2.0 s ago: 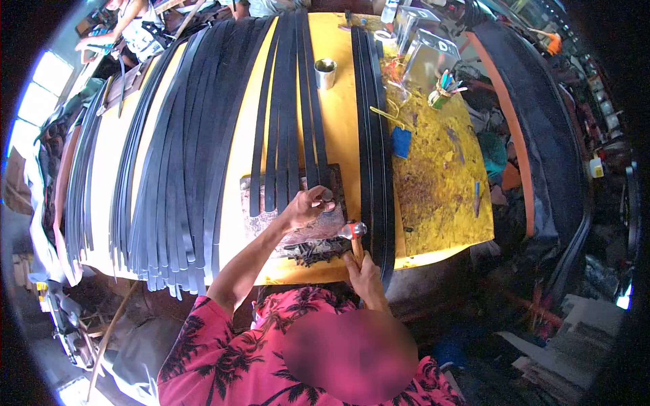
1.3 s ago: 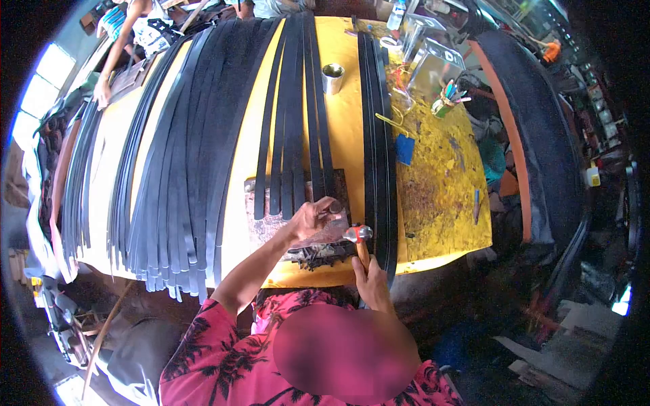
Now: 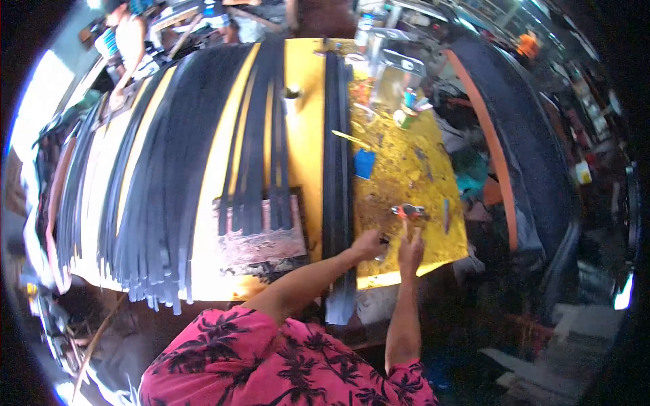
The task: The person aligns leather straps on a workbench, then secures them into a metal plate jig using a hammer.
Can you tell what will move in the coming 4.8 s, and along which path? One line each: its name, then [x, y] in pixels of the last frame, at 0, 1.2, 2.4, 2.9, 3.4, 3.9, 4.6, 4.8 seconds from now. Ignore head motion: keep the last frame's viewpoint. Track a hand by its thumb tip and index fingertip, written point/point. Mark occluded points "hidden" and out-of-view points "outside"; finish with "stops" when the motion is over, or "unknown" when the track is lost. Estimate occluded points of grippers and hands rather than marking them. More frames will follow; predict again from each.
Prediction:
ball-peen hammer with wooden handle: [409, 227] [401, 248] stops
bundle of black leather straps: [258, 142] [250, 132] [256, 123] [252, 124] [248, 116] [229, 117] [167, 227] [154, 266]
left hand: [388, 248]/[384, 241] [221, 202]/[216, 200] [244, 190]/[235, 182] [238, 180]/[243, 181] [235, 174]/[246, 183] [215, 145]/[232, 141] unknown
right hand: [404, 236]/[417, 230] [283, 205]/[292, 200] [253, 193]/[270, 187] [242, 187]/[256, 178] [233, 180]/[247, 170] [196, 189]/[194, 173] unknown

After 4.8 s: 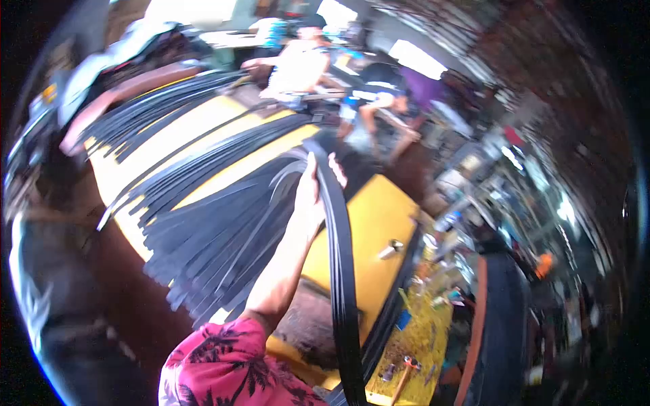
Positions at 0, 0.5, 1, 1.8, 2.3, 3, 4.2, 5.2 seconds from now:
bundle of black leather straps: [259, 309] [158, 383] outside [69, 385] [83, 381] [78, 378] hidden hidden
bundle of black leather straps: [394, 299] [394, 299] [394, 299] [394, 299] [394, 299] [394, 299] [394, 299] [385, 321]

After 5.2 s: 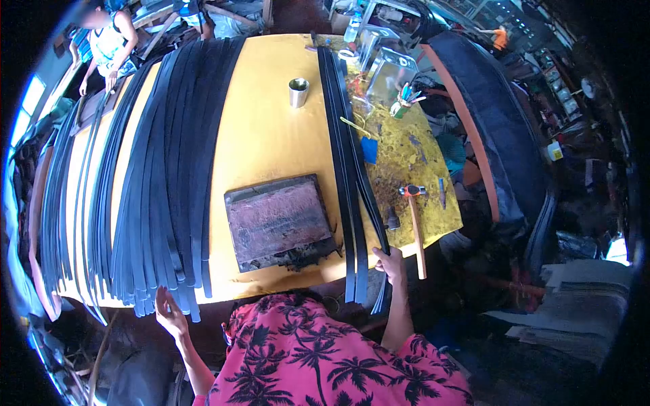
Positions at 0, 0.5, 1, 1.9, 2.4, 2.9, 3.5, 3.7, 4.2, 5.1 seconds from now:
bundle of black leather straps: [347, 167] [336, 165] [344, 169] [374, 167] [397, 195] [375, 157] [254, 113] [240, 149] [242, 142] [260, 126]
left hand: [167, 294]/[162, 287] [164, 261]/[162, 253] [233, 250]/[236, 240] [364, 161]/[380, 166] [383, 126]/[396, 130] [396, 97]/[400, 79] outside/[229, 1] [250, 118]/[242, 114] [251, 192]/[262, 198] [260, 165]/[263, 169]
right hand: [372, 251]/[376, 253] [356, 259]/[369, 255] [359, 258]/[377, 248] [395, 274]/[410, 253] [391, 290]/[399, 266] [363, 304]/[364, 282] [292, 301]/[296, 278] [275, 265]/[281, 258] [252, 219]/[251, 216] [263, 179]/[267, 176]

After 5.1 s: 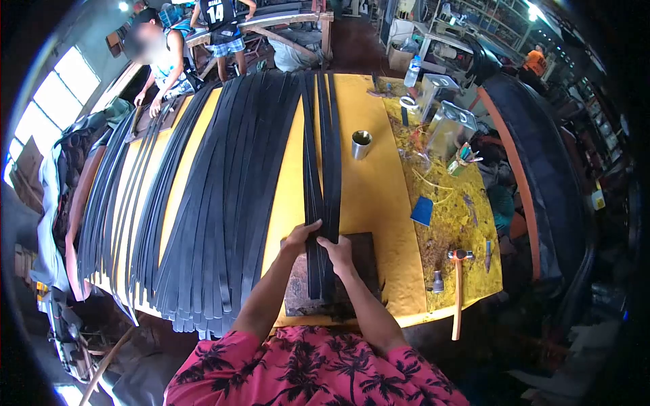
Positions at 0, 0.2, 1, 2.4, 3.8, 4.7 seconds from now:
left hand: [319, 220]/[322, 222] [321, 223]/[320, 225] [311, 220]/[310, 227] [352, 287]/[349, 258] [342, 288]/[332, 253] [325, 281]/[316, 250]
right hand: [321, 235]/[325, 231] [326, 237]/[328, 230] [332, 221]/[333, 215] [352, 220]/[355, 219] [363, 273]/[367, 257] [334, 274]/[333, 269]

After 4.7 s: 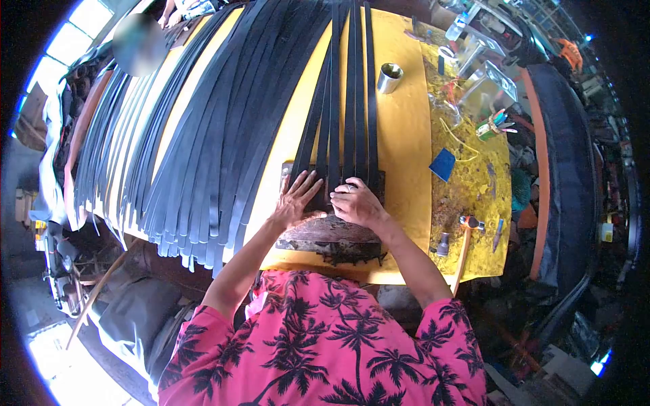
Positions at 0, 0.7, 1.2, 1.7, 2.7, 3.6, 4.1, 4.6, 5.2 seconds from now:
metal end punch: [444, 245] [444, 245] [444, 245] [444, 245] [444, 245] [446, 242] [434, 254] [350, 250] [277, 242]
left hand: [325, 216]/[320, 179] [313, 223]/[312, 188] [318, 217]/[324, 193] [286, 223]/[286, 188] [277, 228]/[278, 198] [308, 234]/[305, 216] [431, 253]/[429, 251] [369, 248]/[369, 247] [275, 239]/[280, 234]
right hand: [336, 210]/[336, 203] [333, 217]/[332, 199] [340, 217]/[344, 196] [292, 225]/[292, 197] [379, 239]/[391, 227] [440, 239]/[457, 236] [426, 253]/[442, 236] [455, 252]/[473, 248] [456, 256]/[454, 263]

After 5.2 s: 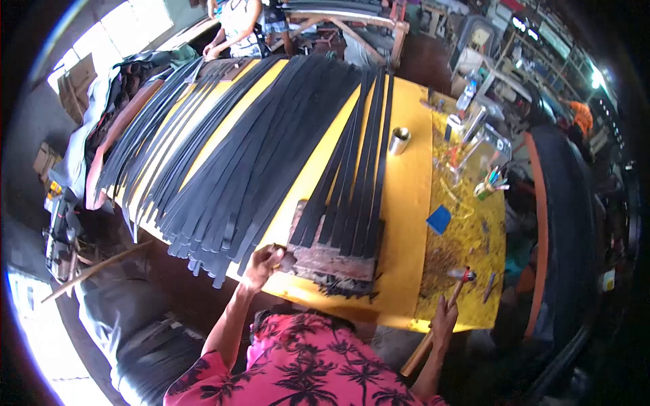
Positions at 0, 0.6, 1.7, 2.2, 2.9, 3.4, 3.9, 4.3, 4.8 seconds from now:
ball-peen hammer with wooden handle: [453, 299] [319, 285] [323, 286] [314, 286] [294, 271] [320, 286] [322, 289] [321, 290] [342, 288]
metal end punch: [281, 258] [289, 225] [288, 228] [284, 230] [275, 232] [287, 235] [302, 229] [302, 229] [295, 233]
left hand: [281, 251]/[285, 251] [297, 236]/[300, 231] [296, 240]/[299, 235] [293, 244]/[298, 237] [287, 250]/[295, 240] [298, 252]/[301, 246] [309, 241]/[309, 236] [309, 243]/[310, 236] [301, 246]/[304, 239]
right hand: [442, 296]/[441, 304] [306, 287]/[318, 298] [310, 288]/[321, 297] [303, 288]/[316, 297] [282, 273]/[296, 279] [296, 291]/[323, 293] [304, 296]/[325, 300] [304, 294]/[323, 301] [291, 269]/[306, 274]

